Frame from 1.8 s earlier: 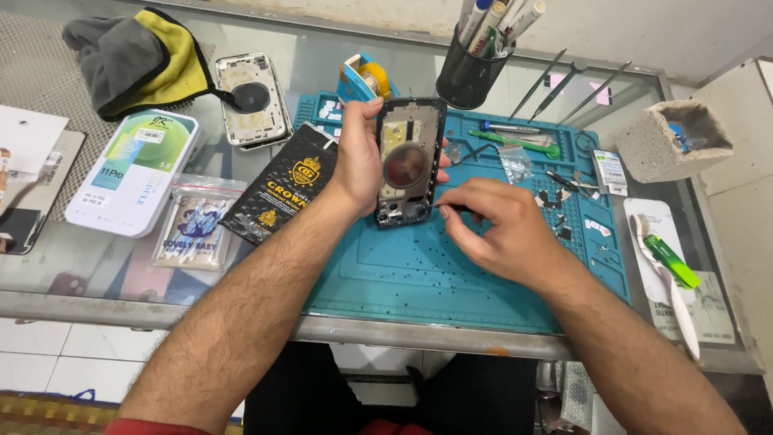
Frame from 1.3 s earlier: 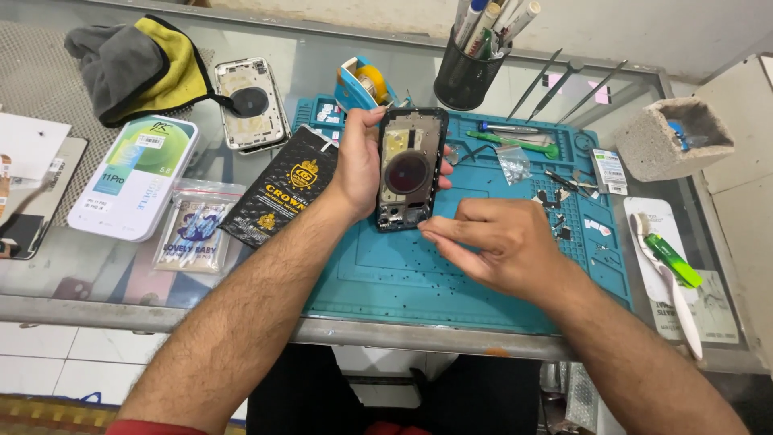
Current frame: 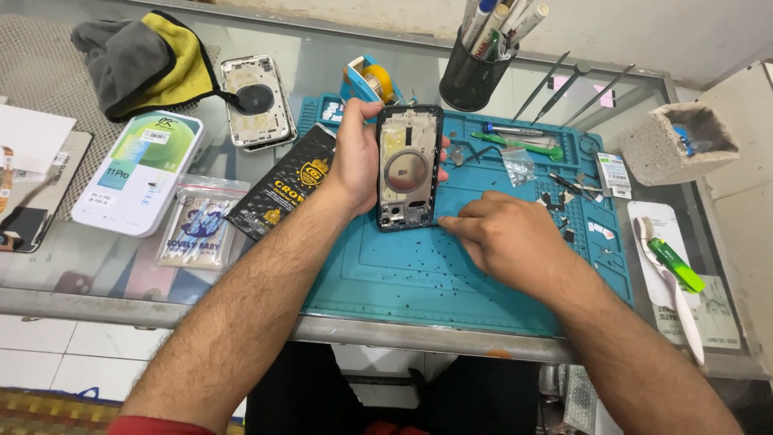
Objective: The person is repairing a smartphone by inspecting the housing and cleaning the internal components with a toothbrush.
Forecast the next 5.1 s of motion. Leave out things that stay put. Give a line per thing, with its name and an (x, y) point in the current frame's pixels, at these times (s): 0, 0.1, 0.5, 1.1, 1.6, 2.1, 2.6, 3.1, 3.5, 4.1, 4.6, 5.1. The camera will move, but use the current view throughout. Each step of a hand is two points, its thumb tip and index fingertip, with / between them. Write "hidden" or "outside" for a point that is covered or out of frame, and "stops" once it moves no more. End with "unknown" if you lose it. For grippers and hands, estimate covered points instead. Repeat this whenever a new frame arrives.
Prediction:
black phone housing with charging coil: (408, 167) (405, 168) (408, 169) (398, 169) (399, 169) (395, 166) (393, 160) (394, 157) (401, 165) stops
left hand: (392, 102)/(432, 120) (396, 96)/(436, 113) (407, 98)/(434, 110) (380, 101)/(428, 122) (380, 101)/(426, 121) (376, 99)/(425, 117) (369, 95)/(420, 112) (365, 93)/(419, 108) (386, 103)/(429, 116) (401, 102)/(430, 114) (403, 102)/(433, 116) (393, 97)/(435, 119)
right hand: (460, 228)/(441, 226) (463, 228)/(444, 228) (463, 223)/(446, 226) (461, 228)/(441, 228) (454, 226)/(435, 229) (443, 221)/(433, 212) (446, 215)/(439, 216) (440, 222)/(434, 218) (448, 216)/(433, 209) (444, 224)/(432, 222) (462, 217)/(447, 207) (452, 229)/(437, 228)

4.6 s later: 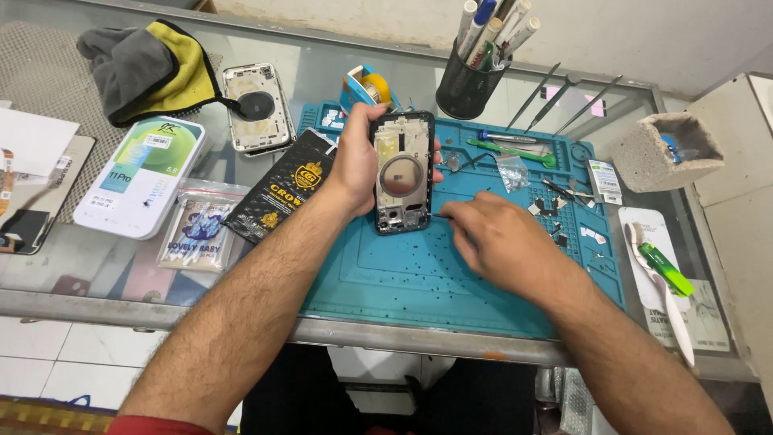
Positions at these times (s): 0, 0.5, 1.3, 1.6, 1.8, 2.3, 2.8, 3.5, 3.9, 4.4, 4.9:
left hand: (401, 109)/(431, 123) (392, 104)/(432, 125) (385, 106)/(431, 127) (378, 109)/(425, 129) (376, 107)/(422, 126) (381, 105)/(426, 124) (383, 106)/(429, 126) (383, 108)/(429, 128) (386, 108)/(432, 127) stops
right hand: (459, 221)/(444, 211) (449, 233)/(434, 232) (452, 230)/(435, 231) (450, 231)/(429, 231) (448, 229)/(430, 228) (438, 230)/(431, 229) (450, 227)/(434, 229) (442, 227)/(432, 223) (441, 227)/(434, 223) (443, 228)/(433, 223) (441, 219)/(428, 214)

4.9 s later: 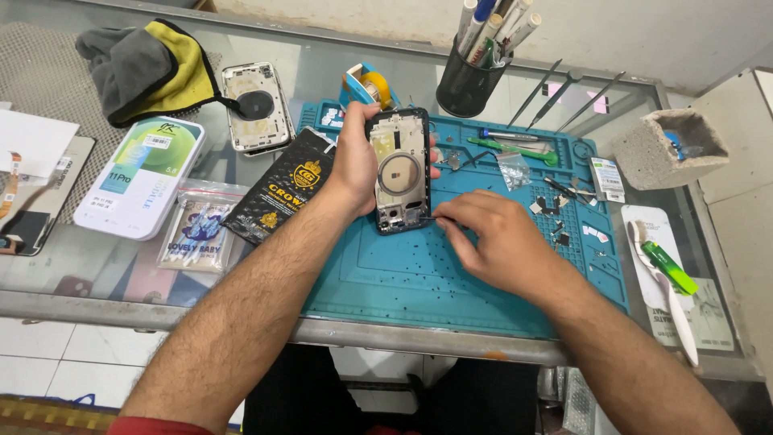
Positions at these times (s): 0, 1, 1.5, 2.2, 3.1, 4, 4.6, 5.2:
right hand: (442, 218)/(428, 213) (453, 229)/(432, 212) (459, 232)/(442, 227) (466, 228)/(443, 230) (456, 232)/(432, 233) (452, 227)/(433, 232) (437, 224)/(422, 218) (437, 229)/(427, 222)

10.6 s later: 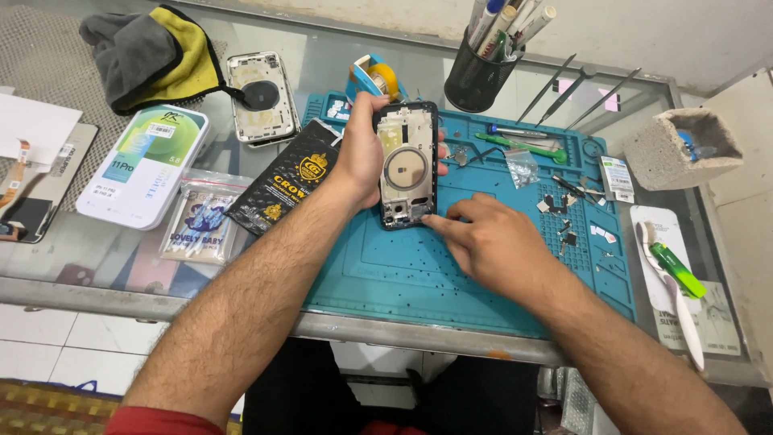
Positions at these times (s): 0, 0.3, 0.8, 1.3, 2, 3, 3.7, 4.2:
right hand: (448, 229)/(430, 225) (449, 230)/(429, 226) (453, 229)/(429, 224) (445, 232)/(419, 228) (450, 229)/(427, 229) (447, 232)/(423, 231) (440, 235)/(417, 232) (427, 234)/(422, 226)

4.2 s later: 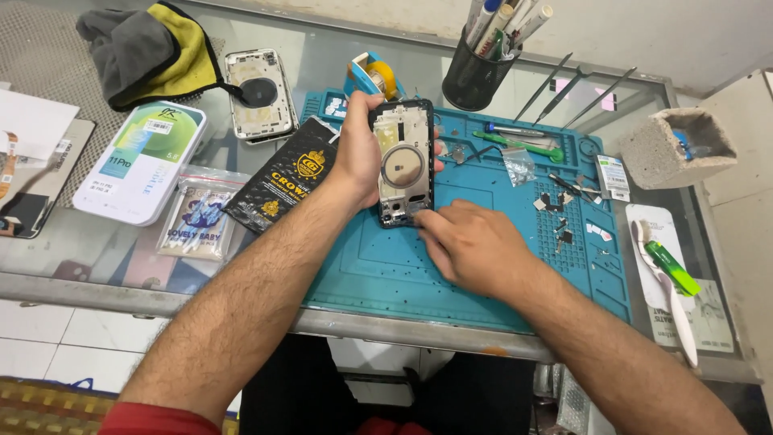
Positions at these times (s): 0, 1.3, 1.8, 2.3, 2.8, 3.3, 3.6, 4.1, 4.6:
thin black pry tool: hidden hidden hidden (434, 244) (440, 235) (445, 226) (449, 221) (448, 224) hidden
left hand: (390, 99)/(435, 120) (375, 93)/(432, 106) (398, 98)/(438, 110) (403, 99)/(444, 116) (402, 96)/(449, 126) (408, 97)/(443, 121) (408, 97)/(440, 119) (394, 98)/(439, 122) (390, 97)/(437, 118)
right hand: (425, 231)/(419, 223) (435, 220)/(427, 217) (429, 231)/(417, 227) (428, 244)/(421, 237) (433, 227)/(421, 215) (446, 227)/(428, 225) stops

